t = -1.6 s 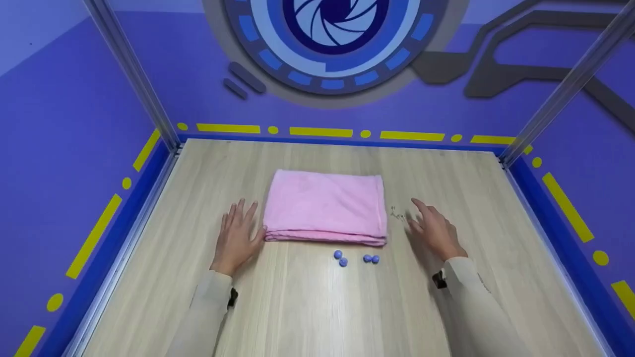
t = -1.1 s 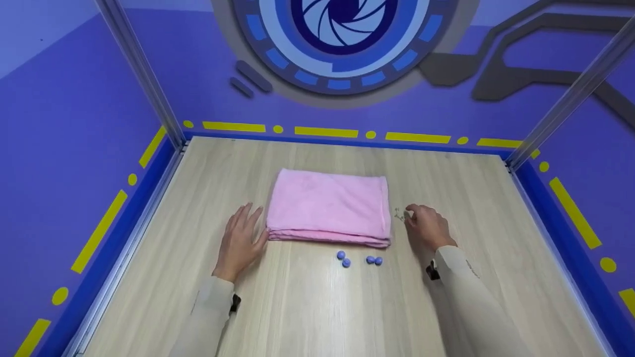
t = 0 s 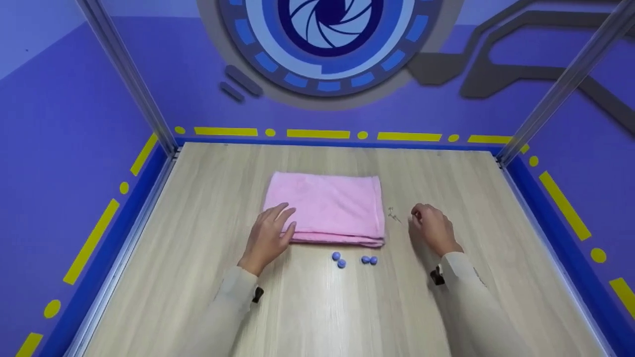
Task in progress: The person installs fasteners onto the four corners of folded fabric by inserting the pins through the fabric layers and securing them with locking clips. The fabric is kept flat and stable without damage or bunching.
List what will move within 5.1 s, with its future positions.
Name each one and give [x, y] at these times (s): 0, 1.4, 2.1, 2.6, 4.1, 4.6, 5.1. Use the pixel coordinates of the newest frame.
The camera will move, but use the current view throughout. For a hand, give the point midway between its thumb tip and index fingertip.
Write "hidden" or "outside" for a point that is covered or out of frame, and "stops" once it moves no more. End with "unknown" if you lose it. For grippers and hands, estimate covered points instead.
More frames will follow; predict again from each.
small white-headed pin: [411, 217] [453, 238] [448, 235] [426, 223] [371, 205] [365, 205] [363, 205]
left hand: [299, 219] [381, 254] [385, 250] [381, 242] [363, 217] stops
right hand: [417, 219] [455, 241] [448, 239] [427, 226] [375, 208] [369, 206] [367, 205]

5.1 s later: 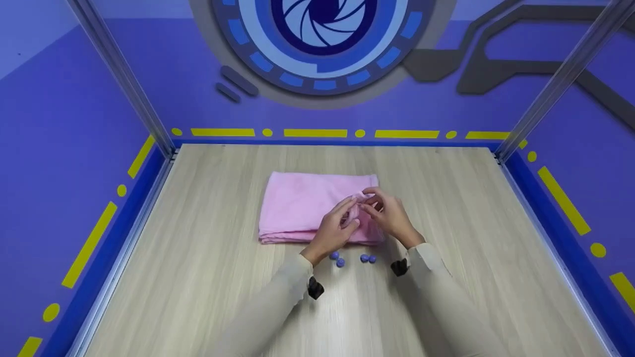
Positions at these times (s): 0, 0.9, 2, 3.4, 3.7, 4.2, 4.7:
round blue locking clip: [340, 262] [340, 262] [340, 262] [339, 237] [337, 226] [341, 213] [346, 208]
left hand: [361, 213] [362, 214] [350, 251] [346, 239] [345, 229] [347, 216] [352, 211]

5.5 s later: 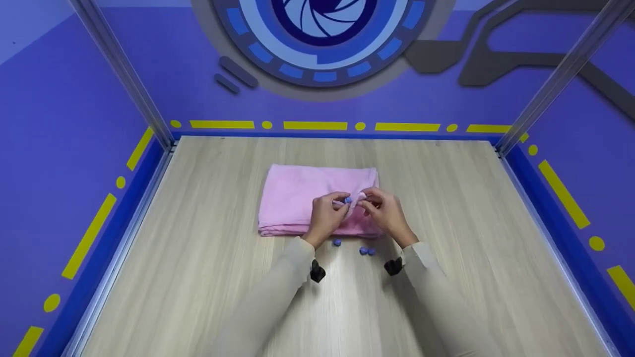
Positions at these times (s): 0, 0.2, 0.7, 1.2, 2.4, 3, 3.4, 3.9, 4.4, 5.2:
left hand: [353, 203] [353, 203] [352, 204] [352, 204] [355, 202] [358, 204] [362, 218] [351, 196] [331, 184] [311, 186]
right hand: [362, 204] [362, 204] [362, 205] [363, 206] [362, 201] [362, 204] [362, 204] [377, 200] [390, 208] [394, 213]

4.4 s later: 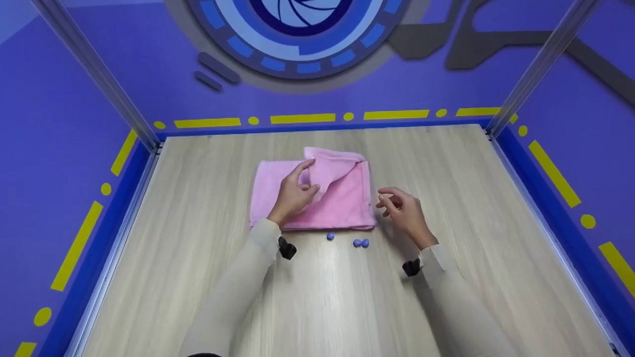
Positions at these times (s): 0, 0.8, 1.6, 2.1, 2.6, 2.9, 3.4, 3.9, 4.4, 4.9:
small white-headed pin: hidden hidden hidden hidden [384, 195] [385, 195] [385, 195] [389, 194] [400, 199] [408, 199]
left hand: [321, 178] [301, 180] [305, 188] [300, 195] [295, 209] [294, 215] [293, 219] [310, 219] [352, 222] [367, 236]
right hand: [382, 198] [386, 204] [388, 205] [389, 200] [390, 198] [388, 200] [389, 201] [392, 201] [404, 201] [412, 202]

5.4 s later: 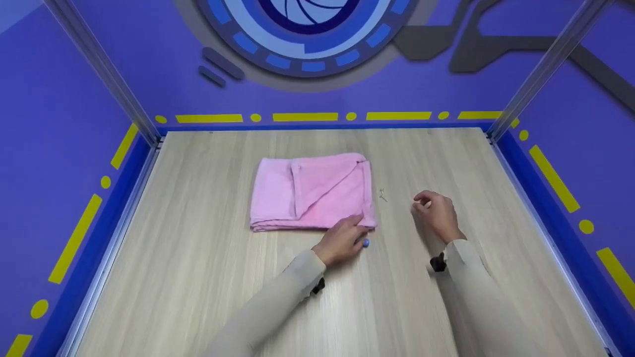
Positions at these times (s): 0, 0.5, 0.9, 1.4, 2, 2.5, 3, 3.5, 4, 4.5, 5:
small white-headed pin: [415, 202] [411, 203] [406, 204] [387, 202] [371, 198] [361, 197] [358, 196] [356, 196] [355, 199] hidden hidden
left hand: [370, 240] [370, 232] [369, 222] [360, 209] [358, 205] [357, 203] [356, 203] [357, 203] [358, 205] [350, 211] [339, 240]
right hand: [418, 206] [415, 207] [410, 207] [392, 207] [375, 201] [366, 197] [362, 196] [360, 197] [359, 200] [358, 204] [360, 205]

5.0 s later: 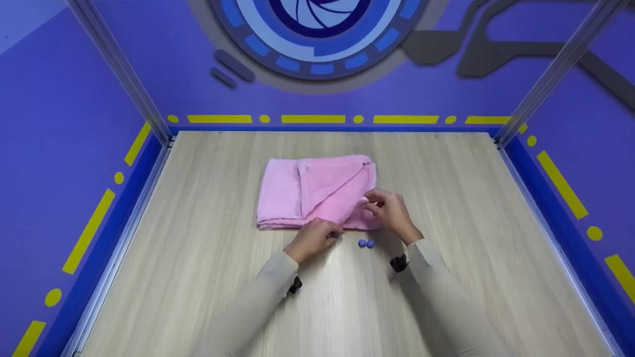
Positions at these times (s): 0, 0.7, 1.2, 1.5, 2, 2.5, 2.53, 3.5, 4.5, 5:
round blue locking clip: [336, 235] [341, 221] [346, 200] [350, 203] [349, 204] [350, 203] [350, 203] [354, 200] stops
left hand: [344, 240] [346, 224] [353, 203] [355, 205] [354, 206] [356, 207] [356, 207] [356, 203] [355, 212] [360, 216]

